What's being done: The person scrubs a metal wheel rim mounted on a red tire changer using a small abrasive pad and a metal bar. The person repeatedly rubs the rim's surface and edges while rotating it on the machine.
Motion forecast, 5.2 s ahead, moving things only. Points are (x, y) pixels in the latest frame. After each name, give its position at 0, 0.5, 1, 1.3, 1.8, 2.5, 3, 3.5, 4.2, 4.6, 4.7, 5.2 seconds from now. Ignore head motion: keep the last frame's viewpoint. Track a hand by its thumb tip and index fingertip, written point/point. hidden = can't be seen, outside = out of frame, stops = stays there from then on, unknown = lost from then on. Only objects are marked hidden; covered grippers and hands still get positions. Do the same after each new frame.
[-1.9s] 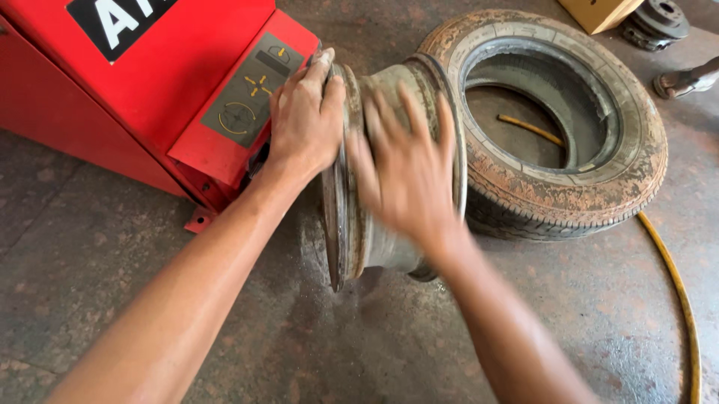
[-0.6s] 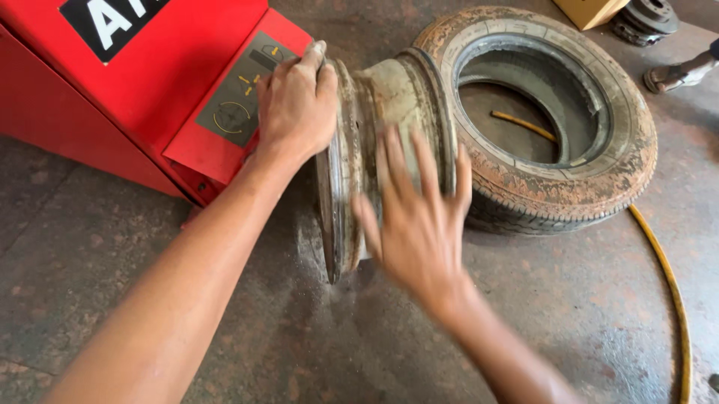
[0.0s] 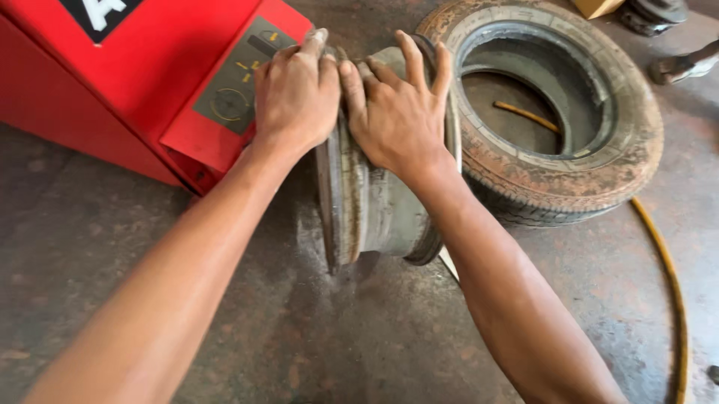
small brown abrasive pad: hidden (414, 158) (379, 129) hidden hidden hidden (370, 123) hidden hidden hidden hidden (381, 173)
left hand: (326, 58)/(320, 34) (324, 56)/(317, 30) (324, 51)/(316, 27) (324, 52)/(317, 29) (326, 52)/(321, 32) (320, 47)/(316, 28) (316, 43)/(316, 23) (322, 55)/(321, 35) (325, 47)/(326, 29) (323, 48)/(323, 29) stops
right hand: (349, 102)/(364, 78) (384, 195)/(404, 164) (376, 175)/(386, 141) (342, 111)/(362, 72) (344, 175)/(367, 118) (338, 141)/(358, 89) (345, 174)/(361, 110) (353, 122)/(381, 76) (350, 132)/(365, 90) (356, 106)/(373, 96) (351, 81)/(365, 72) (382, 188)/(398, 152)

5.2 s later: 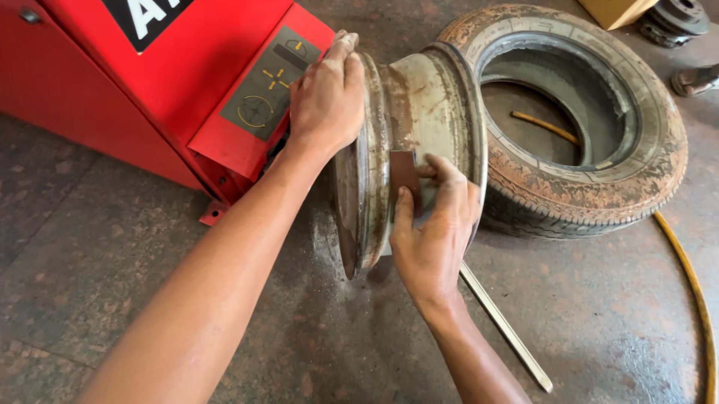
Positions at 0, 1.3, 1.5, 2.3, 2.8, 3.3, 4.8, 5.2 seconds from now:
small brown abrasive pad: (403, 177) (399, 172) (392, 130) hidden hidden hidden hidden hidden
right hand: (403, 193)/(421, 158) (395, 141)/(398, 146) (378, 109)/(384, 115) (375, 88)/(391, 84) (379, 121)/(394, 115) (381, 100)/(392, 100) (390, 141)/(401, 104) (418, 166)/(429, 127)

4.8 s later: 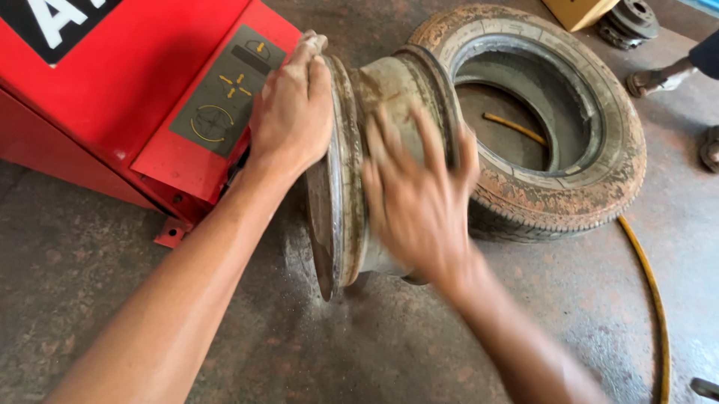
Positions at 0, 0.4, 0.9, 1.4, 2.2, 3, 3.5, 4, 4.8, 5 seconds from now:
small brown abrasive pad: hidden hidden hidden hidden hidden (430, 165) hidden hidden (438, 185) (433, 213)
left hand: (316, 58)/(320, 39) (325, 65)/(316, 44) (335, 76)/(312, 46) (331, 57)/(314, 37) (334, 72)/(314, 41) (337, 67)/(315, 44) (332, 63)/(309, 38) (337, 89)/(304, 56) (332, 51)/(308, 34) (330, 60)/(308, 47)
right hand: (367, 159)/(376, 118) (397, 184)/(407, 142) (389, 116)/(412, 80) (383, 182)/(411, 124) (382, 178)/(406, 121) (430, 169)/(431, 139) (427, 132)/(430, 117) (405, 69)/(421, 72) (431, 186)/(438, 154) (410, 54)/(418, 56)

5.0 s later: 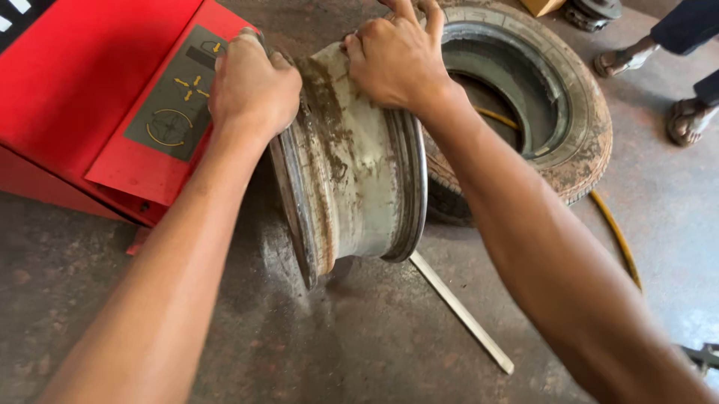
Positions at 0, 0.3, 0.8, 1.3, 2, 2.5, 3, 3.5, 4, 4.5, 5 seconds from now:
rusty metal wheel rim: (348, 155) (346, 153) (337, 177) (348, 164) (349, 167) (342, 163) (345, 157) (348, 171) (352, 174) (361, 199) (362, 188)
small brown abrasive pad: (392, 205) (389, 242) (393, 186) (393, 189) hidden hidden (380, 149) (375, 99) (371, 57) (392, 187) (391, 158)
left hand: (279, 57)/(257, 45) (281, 58)/(244, 46) (310, 201)/(308, 218) (283, 88)/(250, 69) (281, 77)/(256, 62) (274, 66)/(256, 60) (275, 72)/(251, 52) (283, 96)/(248, 68) (320, 218)/(296, 194) (309, 164)/(300, 187) (319, 125)/(305, 149)
right hand: (359, 47)/(369, 50) (390, 252)/(393, 224) (401, 208)/(393, 171) (394, 196)/(392, 165) (363, 83)/(368, 77) (374, 113)/(360, 91) (384, 153)/(377, 131) (364, 88)/(359, 85) (349, 62)/(355, 54) (391, 198)/(393, 162) (396, 158)/(392, 132)

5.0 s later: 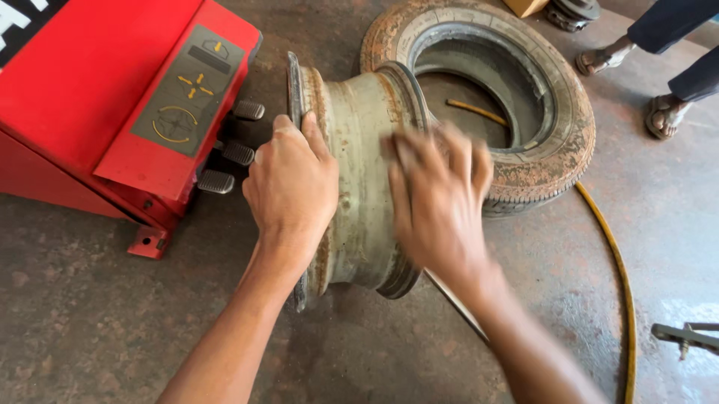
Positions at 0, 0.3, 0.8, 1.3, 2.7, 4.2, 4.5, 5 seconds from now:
rusty metal wheel rim: (359, 180) (364, 172) (366, 168) (361, 157) (357, 168) (365, 144) (362, 144) (358, 142)
small brown abrasive pad: (389, 149) (393, 171) (396, 133) (387, 72) (388, 119) hidden (460, 151) (404, 130)
left hand: (315, 117)/(301, 141) (314, 100)/(284, 64) (321, 93)/(283, 39) (315, 79)/(282, 33) (312, 95)/(278, 70) (300, 50)/(283, 38) (293, 35)/(276, 33) (297, 42)/(275, 33)
right hand: (393, 149)/(388, 123) (396, 182)/(396, 149) (395, 144)/(394, 119) (393, 116)/(393, 94) (394, 135)/(387, 109) outside (457, 158)/(474, 114) (386, 171)/(412, 131)

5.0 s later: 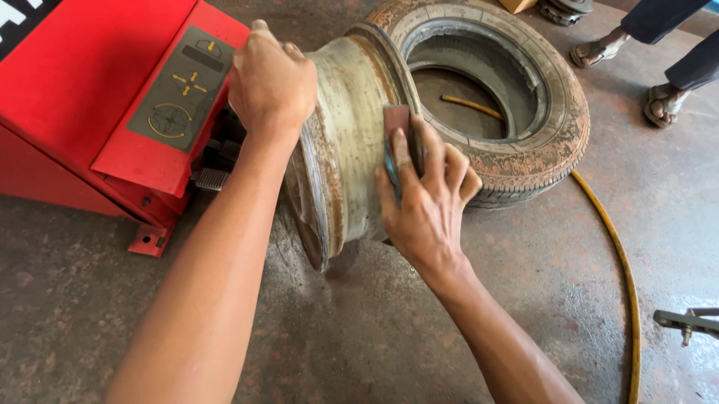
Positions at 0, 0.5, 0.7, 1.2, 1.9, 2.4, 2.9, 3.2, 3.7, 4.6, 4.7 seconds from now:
rusty metal wheel rim: (352, 143) (350, 139) (352, 145) (357, 151) (339, 132) (352, 171) (352, 162) (349, 160) (354, 162) (348, 155) (347, 154)
small brown abrasive pad: (395, 129) (392, 141) (392, 142) (390, 146) (388, 151) (391, 155) (387, 132) (385, 118) hidden hidden hidden
left hand: (289, 47)/(268, 39) (286, 38)/(273, 39) (286, 39)/(274, 44) (289, 50)/(276, 54) (321, 190)/(310, 192) (297, 100)/(256, 49) (298, 86)/(263, 41) (291, 76)/(260, 33) (293, 78)/(261, 37) (288, 51)/(276, 36) (286, 49)/(278, 41)
right hand: (379, 169)/(403, 130) (373, 192)/(397, 134) (356, 108)/(373, 50) (327, 59)/(359, 39) (385, 186)/(393, 145) (417, 193)/(399, 148) (398, 123)/(382, 84) (404, 147)/(386, 109) (374, 82)/(369, 64) (383, 98)/(362, 75) (378, 165)/(350, 131)

